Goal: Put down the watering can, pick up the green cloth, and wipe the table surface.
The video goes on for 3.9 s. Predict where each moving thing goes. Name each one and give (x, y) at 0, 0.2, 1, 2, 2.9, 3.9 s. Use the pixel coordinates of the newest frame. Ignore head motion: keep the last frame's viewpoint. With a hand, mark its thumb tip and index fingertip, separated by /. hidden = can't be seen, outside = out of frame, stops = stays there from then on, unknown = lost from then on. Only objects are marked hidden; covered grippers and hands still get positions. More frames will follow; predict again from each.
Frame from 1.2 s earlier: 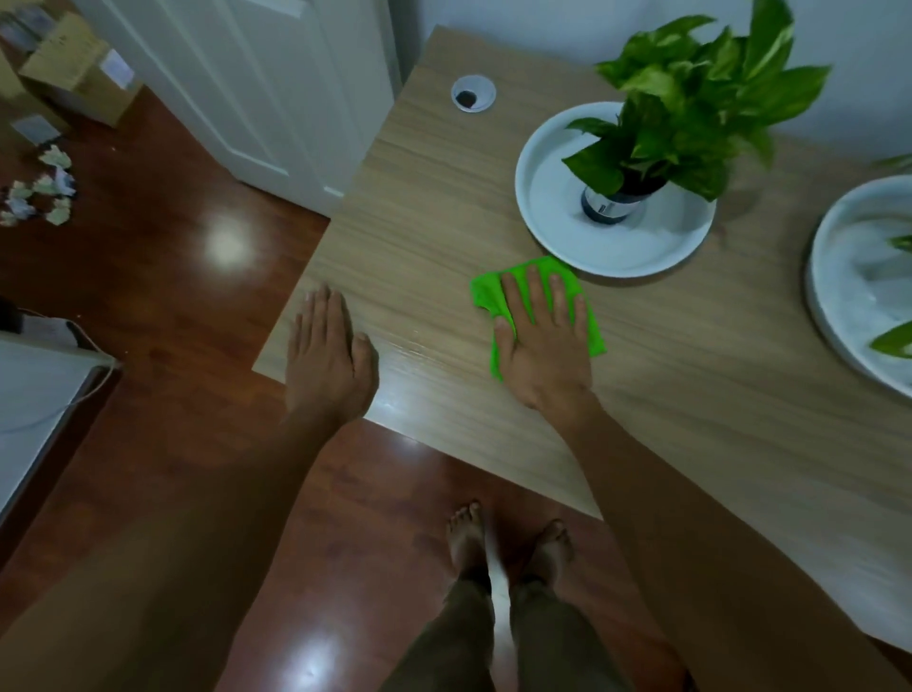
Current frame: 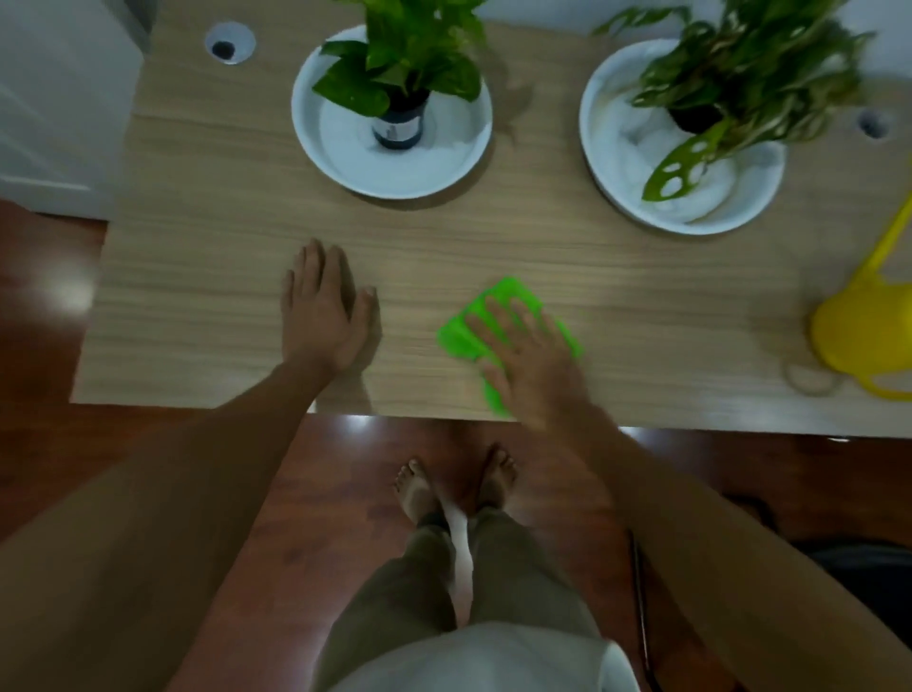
green cloth: (509, 340) (580, 257) (643, 345) (807, 213) (739, 311) (739, 339)
left hand: (364, 287)/(328, 249) (413, 285)/(378, 244) (620, 289)/(575, 253) (666, 275)/(632, 233) (663, 268)/(631, 231) (699, 302)/(694, 305)
right hand: (485, 360)/(474, 317) (548, 254)/(566, 215) (619, 376)/(603, 335) (787, 196)/(809, 176) (711, 315)/(720, 280) (823, 276)/(742, 312)

